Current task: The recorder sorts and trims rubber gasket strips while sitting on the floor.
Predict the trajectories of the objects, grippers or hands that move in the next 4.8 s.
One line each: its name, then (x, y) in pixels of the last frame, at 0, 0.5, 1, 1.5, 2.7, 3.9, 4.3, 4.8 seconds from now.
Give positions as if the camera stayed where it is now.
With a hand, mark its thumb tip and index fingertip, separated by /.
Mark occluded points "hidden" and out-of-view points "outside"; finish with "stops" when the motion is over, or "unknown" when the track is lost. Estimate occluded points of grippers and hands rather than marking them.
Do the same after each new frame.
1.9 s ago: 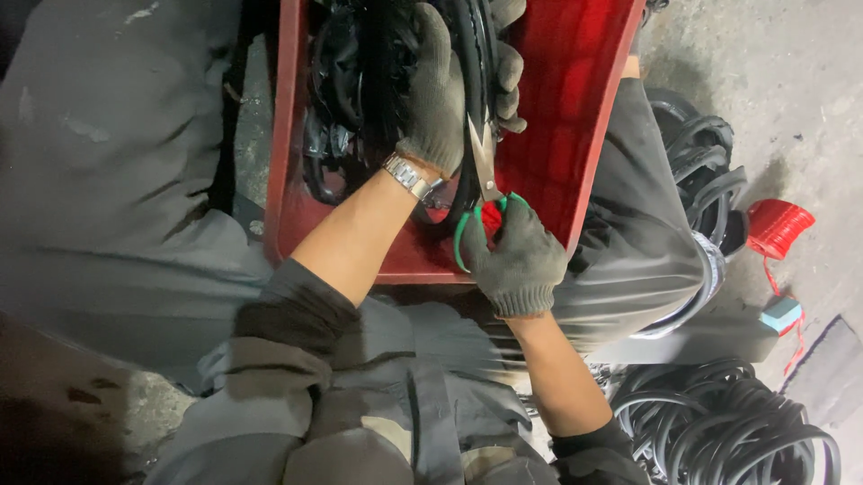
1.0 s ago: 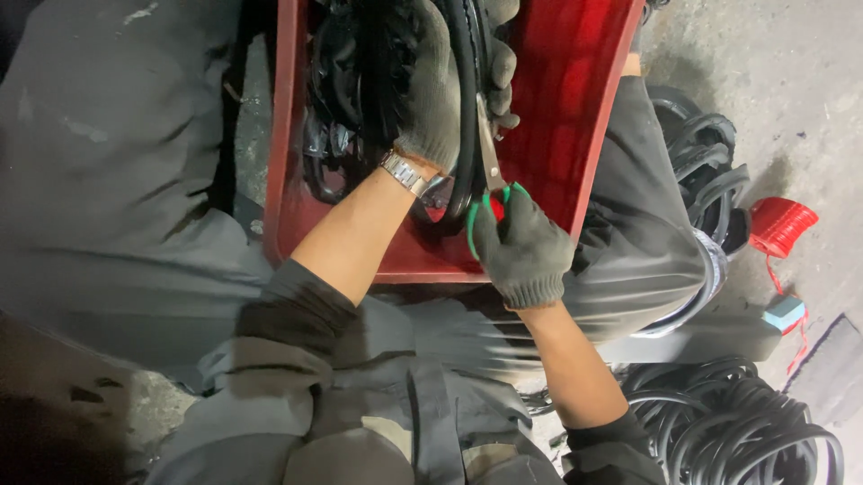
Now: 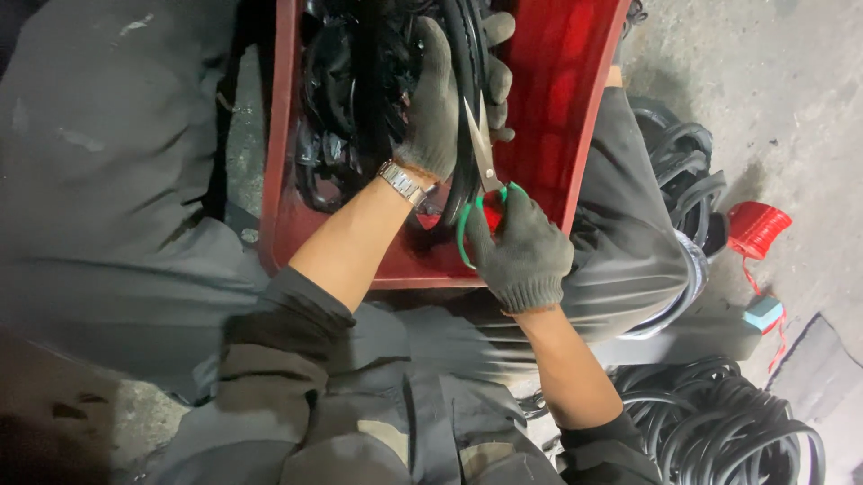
green-handled scissors: (488, 176) (481, 184) (477, 154) (479, 135) (496, 207) (491, 164) (518, 161) (525, 186)
black rubber gasket ring: (465, 92) (460, 91) (458, 87) (453, 87) (489, 92) (477, 93) (478, 100) (481, 103)
left hand: (417, 36)/(500, 29) (418, 15)/(488, 22) (429, 34)/(493, 42) (410, 32)/(487, 31) (434, 25)/(533, 23) (444, 53)/(519, 72) (429, 42)/(523, 58) (429, 15)/(518, 27)
right hand: (469, 209)/(501, 198) (468, 214)/(498, 201) (461, 186)/(495, 181) (466, 173)/(490, 167) (477, 235)/(507, 220) (470, 197)/(503, 187) (512, 183)/(499, 190) (522, 218)/(511, 214)

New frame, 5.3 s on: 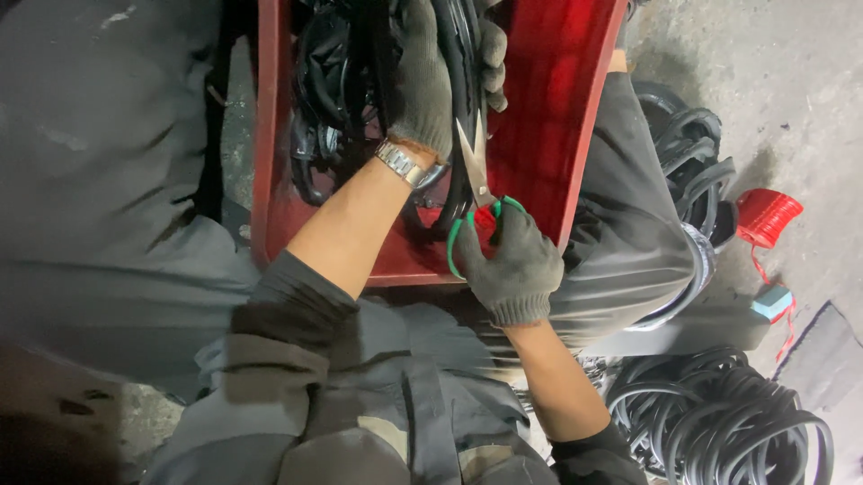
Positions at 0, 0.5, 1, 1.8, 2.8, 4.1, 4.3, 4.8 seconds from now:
green-handled scissors: (481, 193) (480, 169) (492, 193) (479, 163) (482, 154) (479, 191) (484, 200) (497, 187)
left hand: (439, 14)/(492, 56) (440, 2)/(489, 49) (428, 5)/(515, 42) (474, 26)/(498, 91) (435, 18)/(512, 23) outside outside/(510, 17) (444, 15)/(519, 44)
right hand: (463, 222)/(497, 202) (462, 202)/(492, 195) (472, 221)/(503, 202) (458, 194)/(491, 179) (461, 186)/(496, 176) (465, 216)/(491, 211) (466, 225)/(492, 212) (486, 217)/(494, 206)

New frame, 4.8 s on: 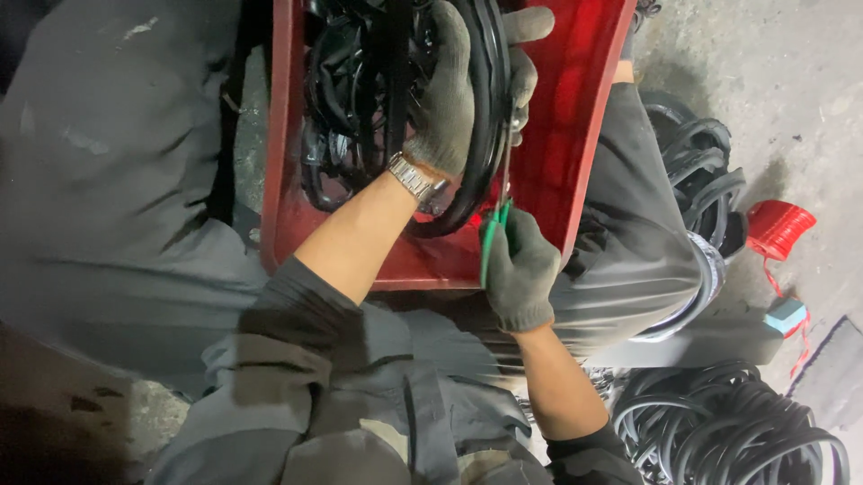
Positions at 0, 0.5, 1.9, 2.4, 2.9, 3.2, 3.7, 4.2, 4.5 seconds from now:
green-handled scissors: (504, 191) (491, 208) (496, 166) (501, 196) (503, 202) (495, 183) (493, 165) (496, 190) (492, 183)
left hand: (453, 21)/(528, 50) (443, 14)/(527, 27) (447, 26)/(520, 31) (437, 35)/(502, 44) (455, 21)/(526, 95) (452, 28)/(533, 48) (456, 46)/(530, 41) (419, 9)/(504, 51) (420, 0)/(501, 48)
right hand: (493, 221)/(502, 209) (472, 237)/(498, 222) (480, 199)/(505, 195) (488, 225)/(512, 218) (482, 229)/(508, 219) (475, 210)/(505, 202) (473, 197)/(505, 192) (479, 218)/(507, 214) (473, 213)/(506, 206)

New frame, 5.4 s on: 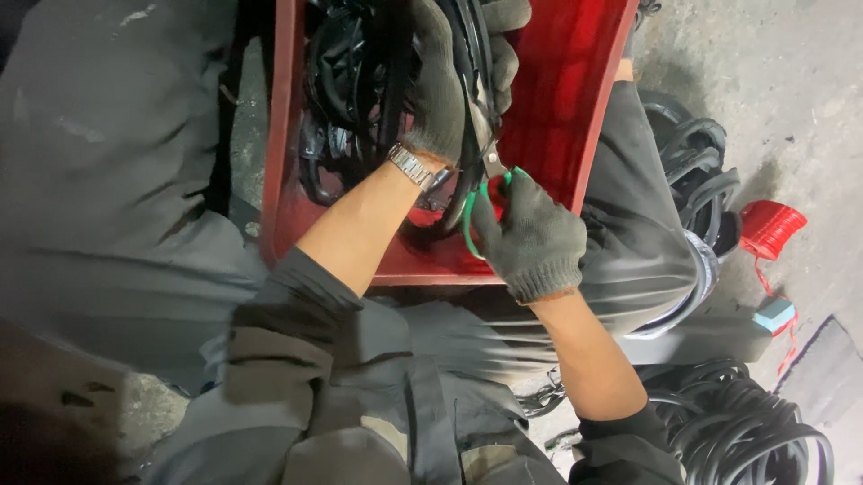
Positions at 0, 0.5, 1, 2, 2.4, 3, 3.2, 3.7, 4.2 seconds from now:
green-handled scissors: (492, 160) (487, 157) (486, 143) (494, 138) (549, 148) (491, 164) (496, 160) (563, 171) (495, 212)
black rubber gasket ring: (472, 78) (469, 76) (462, 72) (468, 75) (474, 81) (473, 79) (474, 81) (523, 71) (467, 72)
left hand: (443, 41)/(507, 65) (449, 39)/(500, 81) (415, 8)/(485, 55) (450, 1)/(498, 26) (433, 21)/(521, 33) (411, 83)/(535, 17) (408, 88)/(511, 56) (460, 40)/(583, 59) outside/(487, 35)
right hand: (472, 198)/(504, 195) (469, 197)/(501, 186) (471, 185)/(498, 173) (478, 180)/(504, 172) (541, 183)/(537, 187) (473, 199)/(504, 196) (479, 199)/(506, 191) (561, 208)/(530, 207) (490, 241)/(503, 227)

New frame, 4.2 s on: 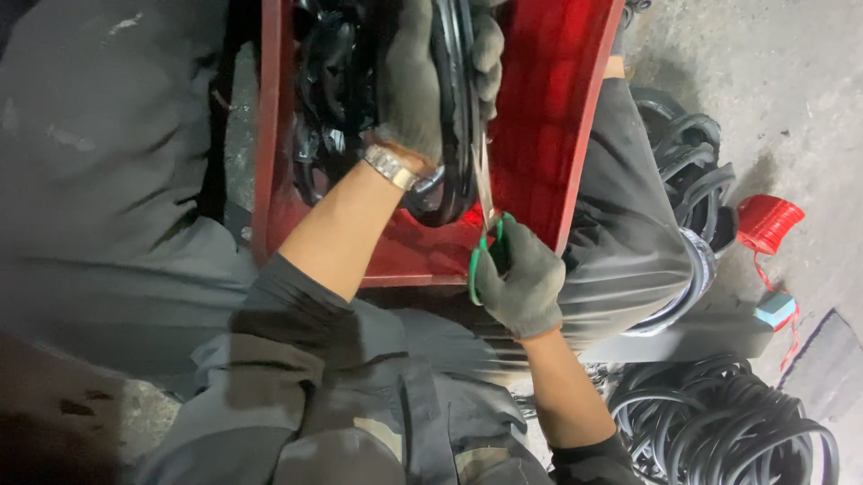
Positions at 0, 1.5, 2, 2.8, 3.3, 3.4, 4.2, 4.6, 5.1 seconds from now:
green-handled scissors: (488, 214) (464, 169) (465, 170) (465, 165) (476, 184) (478, 177) (470, 158) (481, 160) (482, 159)
black rubber gasket ring: (456, 75) (442, 63) (442, 61) (439, 62) (451, 67) (455, 66) (450, 66) (452, 69) (458, 69)
left hand: outside/(475, 39) outside/(455, 4) outside/(454, 16) outside/(453, 9) outside/(472, 41) outside/(483, 29) outside/(474, 57) (407, 1)/(476, 57) outside/(486, 74)
right hand: (484, 243)/(496, 230) (445, 202)/(484, 186) (447, 200)/(476, 193) (449, 196)/(474, 191) (464, 211)/(489, 210) (463, 208)/(488, 200) (451, 193)/(485, 184) (465, 194)/(493, 188) (467, 191)/(497, 183)

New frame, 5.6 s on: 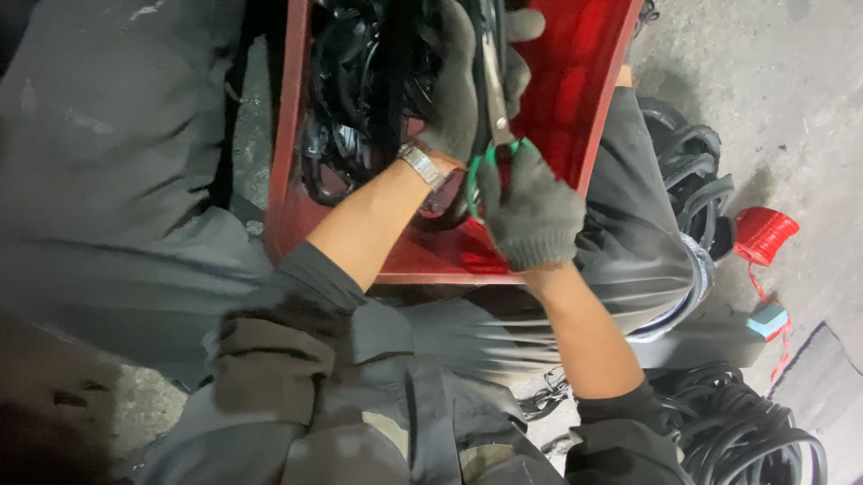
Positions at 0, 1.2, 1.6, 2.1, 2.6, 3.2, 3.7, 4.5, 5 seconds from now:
green-handled scissors: (500, 128) (491, 189) (485, 173) (496, 185) (504, 179) (509, 161) (534, 203) (507, 171) (513, 158)
black rubber gasket ring: (483, 73) (472, 83) (465, 79) (478, 77) (487, 85) (487, 89) (505, 77) (501, 82) (496, 84)
left hand: (441, 21)/(519, 38) (436, 31)/(494, 85) (440, 48)/(500, 76) (417, 6)/(502, 47) (468, 32)/(518, 42) (471, 22)/(514, 43) (479, 27)/(537, 70) (478, 45)/(534, 78) (476, 44)/(527, 72)
right hand: (479, 167)/(510, 164) (475, 220)/(506, 212) (465, 206)/(507, 193) (482, 213)/(511, 203) (486, 209)/(518, 207) (494, 195)/(524, 187) (525, 229)/(534, 218) (489, 200)/(523, 194) (495, 189)/(523, 181)

